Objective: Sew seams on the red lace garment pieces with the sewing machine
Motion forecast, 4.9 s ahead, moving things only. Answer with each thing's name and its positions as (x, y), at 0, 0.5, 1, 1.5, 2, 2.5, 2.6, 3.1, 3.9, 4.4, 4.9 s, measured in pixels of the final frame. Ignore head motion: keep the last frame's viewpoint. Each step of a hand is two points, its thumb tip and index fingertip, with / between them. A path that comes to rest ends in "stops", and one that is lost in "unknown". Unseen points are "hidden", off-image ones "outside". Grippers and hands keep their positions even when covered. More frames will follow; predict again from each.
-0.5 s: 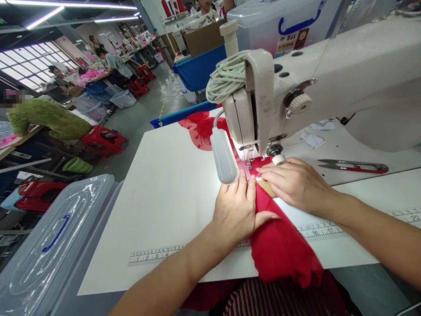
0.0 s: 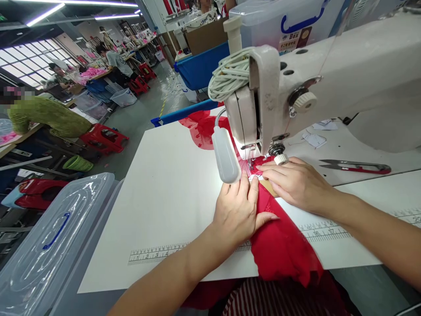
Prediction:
red lace garment piece: (262, 199) (262, 196) (256, 190) (236, 187) (234, 187) (234, 187) (234, 188) (231, 187) (238, 194) (234, 190) (238, 193)
left hand: (279, 218)/(254, 177) (276, 213)/(254, 176) (250, 181)/(244, 166) (217, 189)/(212, 196) (212, 148)/(211, 154) (215, 146)/(210, 153) (215, 146)/(209, 153) (216, 155)/(211, 163) (230, 191)/(225, 209) (200, 155)/(203, 163) (213, 174)/(211, 171)
right hand: (272, 177)/(264, 179) (271, 176)/(263, 179) (272, 174)/(260, 172) (258, 208)/(241, 209) (234, 248)/(217, 215) (235, 247)/(218, 213) (235, 247)/(218, 213) (233, 224)/(224, 211) (241, 192)/(243, 188) (250, 199)/(249, 184) (255, 191)/(238, 165)

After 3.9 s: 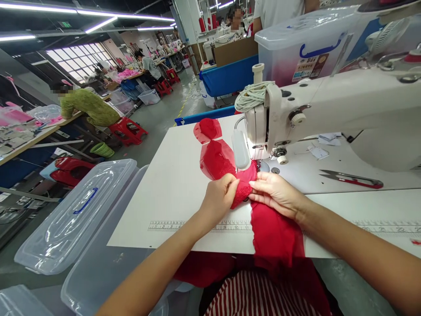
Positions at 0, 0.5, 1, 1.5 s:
red lace garment piece: (245, 184) (242, 182) (244, 185) (236, 186)
left hand: (238, 181)/(232, 195) (218, 151)/(218, 157) (226, 167)/(224, 165) (220, 165)/(216, 158)
right hand: (247, 184)/(249, 181) (253, 190)/(254, 179) (259, 184)/(247, 162) (244, 190)/(243, 184)

